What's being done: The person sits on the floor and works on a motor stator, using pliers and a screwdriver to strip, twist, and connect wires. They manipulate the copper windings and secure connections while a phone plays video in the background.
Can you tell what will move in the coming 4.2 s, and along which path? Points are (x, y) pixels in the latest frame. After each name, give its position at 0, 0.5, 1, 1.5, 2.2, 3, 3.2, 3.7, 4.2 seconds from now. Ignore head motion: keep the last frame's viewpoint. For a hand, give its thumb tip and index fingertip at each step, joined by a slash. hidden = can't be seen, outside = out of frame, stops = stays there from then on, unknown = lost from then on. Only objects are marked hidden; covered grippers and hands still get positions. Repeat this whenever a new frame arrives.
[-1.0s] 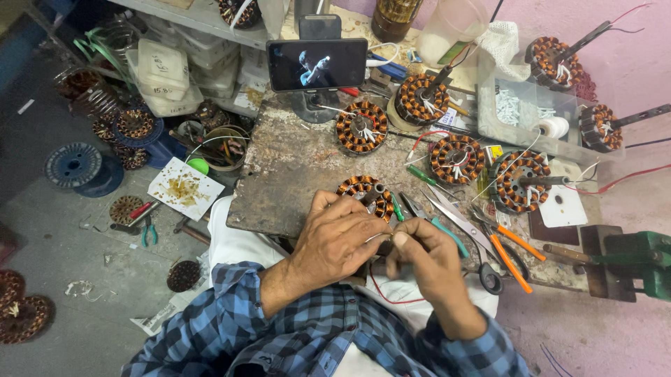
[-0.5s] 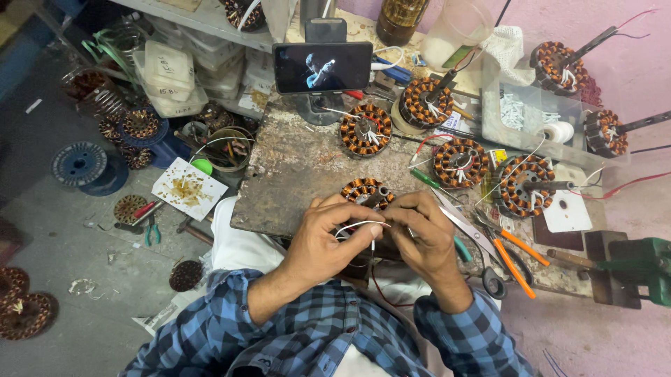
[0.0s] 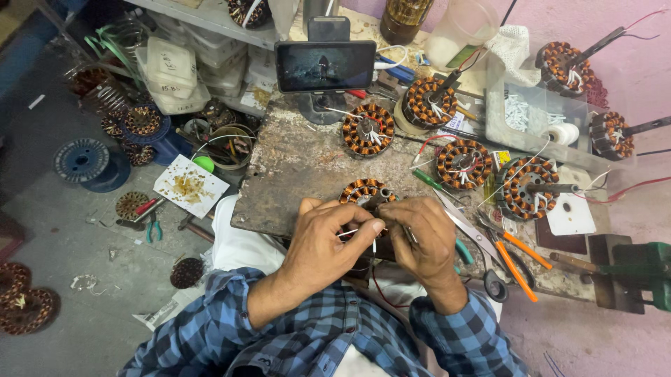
copper-wound motor stator with shaft and lead wires: (367, 200) (367, 200) (367, 200) (376, 210) (377, 216) (373, 212) (373, 212) (371, 215) (377, 221)
left hand: (382, 230)/(372, 229) (381, 230)/(370, 225) (376, 228)/(368, 235) (387, 188)/(378, 178) (396, 210)/(391, 186) (412, 160)/(419, 149) (418, 155)/(423, 143) (426, 164)/(428, 154) (457, 151)/(455, 143)
right hand: (391, 218)/(389, 210) (382, 216)/(384, 207) (383, 210)/(386, 205) (425, 244)/(430, 237) (422, 243)/(460, 191) (414, 225)/(412, 211) (401, 217)/(397, 204) (389, 211)/(384, 197) (394, 211)/(390, 192)

